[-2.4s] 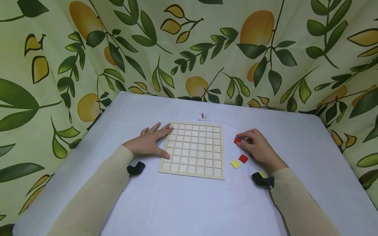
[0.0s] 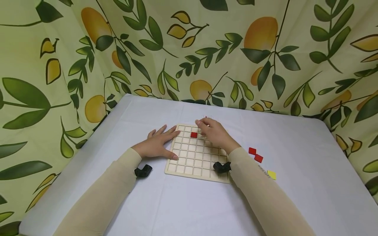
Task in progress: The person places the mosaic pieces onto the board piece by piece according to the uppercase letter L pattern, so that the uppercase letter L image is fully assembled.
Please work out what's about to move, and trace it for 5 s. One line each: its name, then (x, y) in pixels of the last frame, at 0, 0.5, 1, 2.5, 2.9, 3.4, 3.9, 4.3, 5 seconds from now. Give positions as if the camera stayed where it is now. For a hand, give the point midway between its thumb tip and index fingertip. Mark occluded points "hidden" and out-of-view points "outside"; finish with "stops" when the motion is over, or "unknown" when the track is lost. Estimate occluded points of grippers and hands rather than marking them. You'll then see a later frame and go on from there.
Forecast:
red square mosaic tile: (252, 151) (252, 151) (252, 151) (254, 148) (248, 143) (224, 139) (197, 138) (194, 140) (193, 141)
right hand: (197, 123) (223, 107) (250, 114) (253, 148) (249, 143) (227, 138) (201, 137) (197, 139) (200, 125)

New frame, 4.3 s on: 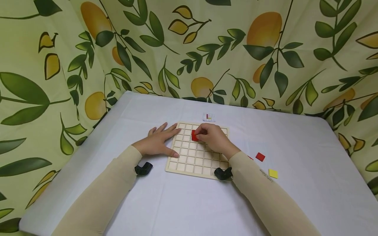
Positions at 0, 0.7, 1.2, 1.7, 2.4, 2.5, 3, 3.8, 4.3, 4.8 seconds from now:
red square mosaic tile: (260, 157) (260, 157) (260, 157) (260, 157) (260, 157) (260, 157) (260, 155) (251, 146) (221, 143) (197, 143)
right hand: (198, 137) (201, 123) (228, 112) (256, 118) (264, 141) (261, 147) (261, 156) (253, 144) (223, 142) (200, 142)

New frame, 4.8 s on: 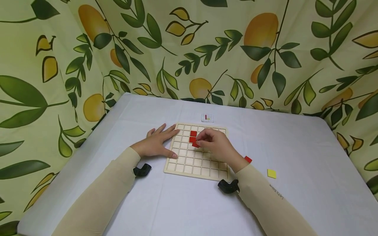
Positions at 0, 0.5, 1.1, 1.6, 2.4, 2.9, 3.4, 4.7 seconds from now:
red square mosaic tile: (248, 159) (248, 159) (248, 159) (248, 159) (248, 159) (247, 158) (250, 152) (211, 147)
right hand: (199, 143) (193, 146) (208, 124) (239, 123) (252, 144) (248, 157) (250, 154) (214, 147)

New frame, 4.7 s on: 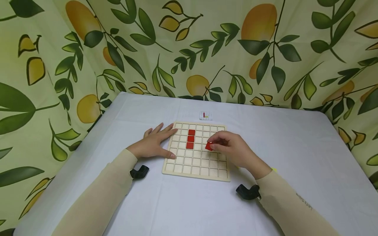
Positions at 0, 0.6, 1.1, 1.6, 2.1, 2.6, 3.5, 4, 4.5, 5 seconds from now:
red square mosaic tile: (210, 146) (188, 152) stops
yellow square mosaic tile: (239, 164) (239, 164) (239, 164) (239, 164) (239, 164) (239, 164) (239, 157) (229, 156) (213, 158) (198, 153)
right hand: (212, 146) (190, 152) (189, 149) (207, 129) (240, 127) (244, 140) (239, 160) (232, 156) (216, 158) (202, 153)

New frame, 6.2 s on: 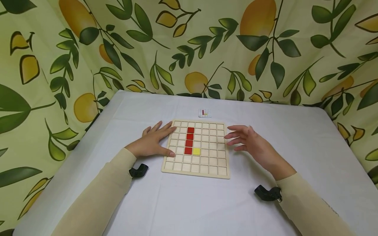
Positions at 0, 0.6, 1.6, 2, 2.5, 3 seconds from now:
yellow square mosaic tile: (272, 168) (272, 168) (273, 166) (268, 160) (235, 153) (211, 150)
right hand: (239, 128) (277, 136) (276, 167) (270, 160) (237, 153) (215, 148)

